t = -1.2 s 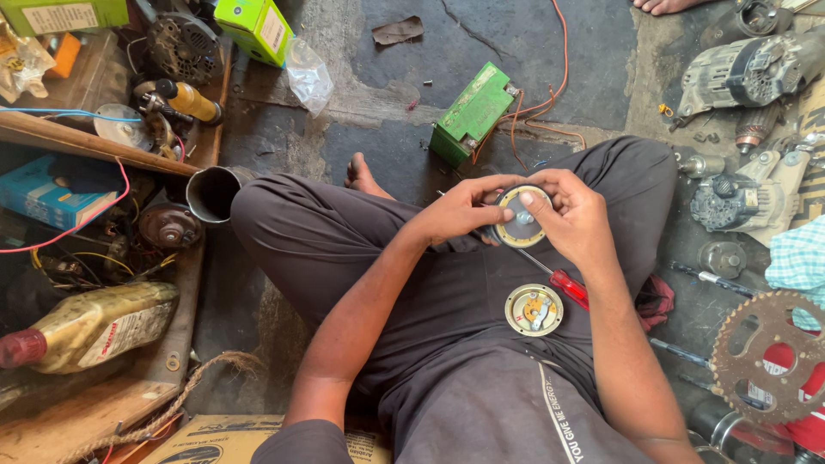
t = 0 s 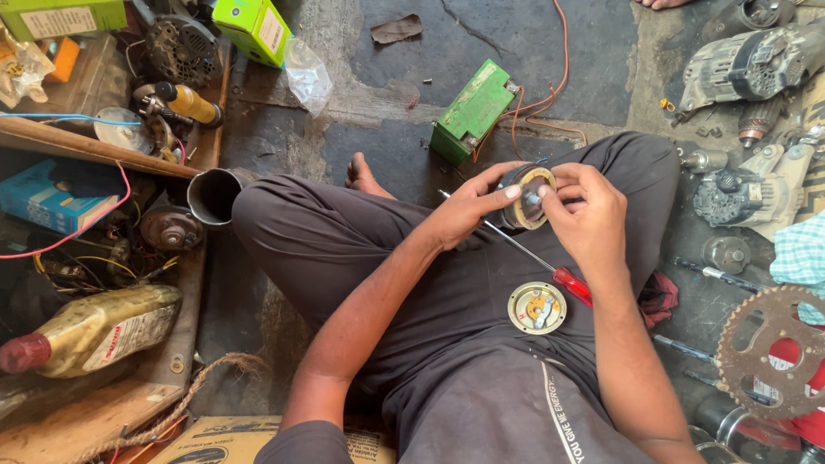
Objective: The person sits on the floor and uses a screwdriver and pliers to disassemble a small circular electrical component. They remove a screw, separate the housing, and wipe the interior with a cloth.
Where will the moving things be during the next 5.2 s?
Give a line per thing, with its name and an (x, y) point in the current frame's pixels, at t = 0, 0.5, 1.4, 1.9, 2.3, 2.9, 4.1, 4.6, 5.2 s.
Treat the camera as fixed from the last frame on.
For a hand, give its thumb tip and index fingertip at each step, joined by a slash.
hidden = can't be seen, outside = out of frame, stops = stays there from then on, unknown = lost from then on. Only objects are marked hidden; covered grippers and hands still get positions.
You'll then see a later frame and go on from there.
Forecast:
round metal horn housing: (526, 197) (522, 202) (402, 112) (436, 126) (443, 134) (454, 137) (446, 175) (449, 176) (452, 185)
tan gasket ring: (534, 198) (528, 203) (528, 147) stops
red cloth rag: (657, 299) (657, 299) (657, 299) (657, 299) (657, 299) (676, 332) (495, 272) (515, 279) (548, 289)
left hand: (517, 191)/(530, 167) (516, 197)/(531, 172) (363, 110)/(394, 100) (395, 119)/(430, 112) (400, 124)/(446, 113) (411, 121)/(454, 119) (409, 163)/(439, 153) (415, 164)/(441, 154) (427, 167)/(453, 160)
right hand: (546, 186)/(555, 173) (550, 188)/(554, 178) (555, 162)/(558, 150) (694, 279)/(696, 264) (667, 303)/(671, 297) (647, 325)/(648, 316) (426, 233)/(442, 177) (432, 235)/(457, 162) (456, 203)/(459, 152)

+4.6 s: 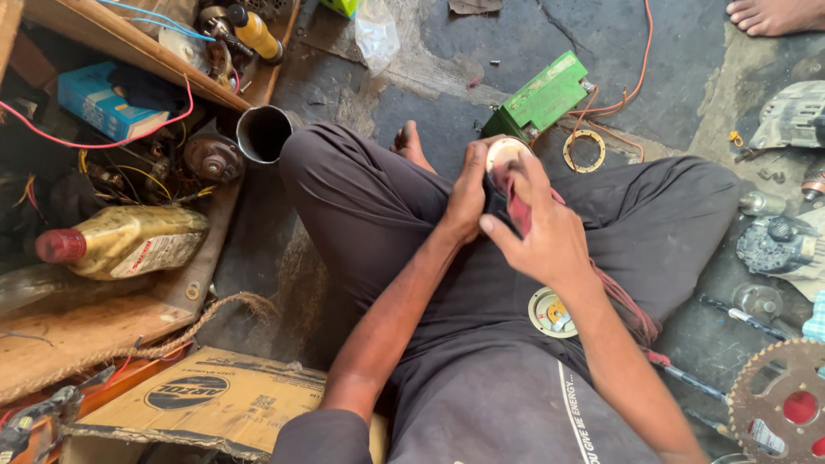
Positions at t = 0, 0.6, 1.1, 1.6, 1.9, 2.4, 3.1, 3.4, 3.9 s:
round metal horn housing: (507, 168) (507, 177) (513, 186) (522, 181) (527, 182) (530, 187) (522, 185) (521, 188) (515, 186)
red cloth rag: (599, 277) (631, 294) (598, 277) (628, 291) (632, 288) (638, 296) (646, 289) (652, 290) (649, 295)
left hand: (476, 148)/(504, 144) (487, 154)/(513, 152) (493, 157)/(524, 163) (490, 152)/(527, 154) (497, 160)/(523, 158) (504, 166)/(526, 163) (499, 166)/(523, 166) (495, 163)/(522, 163) (486, 163)/(514, 165)
right hand: (485, 222)/(529, 152) (515, 194)/(532, 143) (525, 192)/(528, 150) (549, 211)/(555, 207) (511, 222)/(520, 198) (526, 205)/(527, 192) (523, 205)/(519, 196) (517, 216)/(517, 194) (494, 232)/(507, 202)

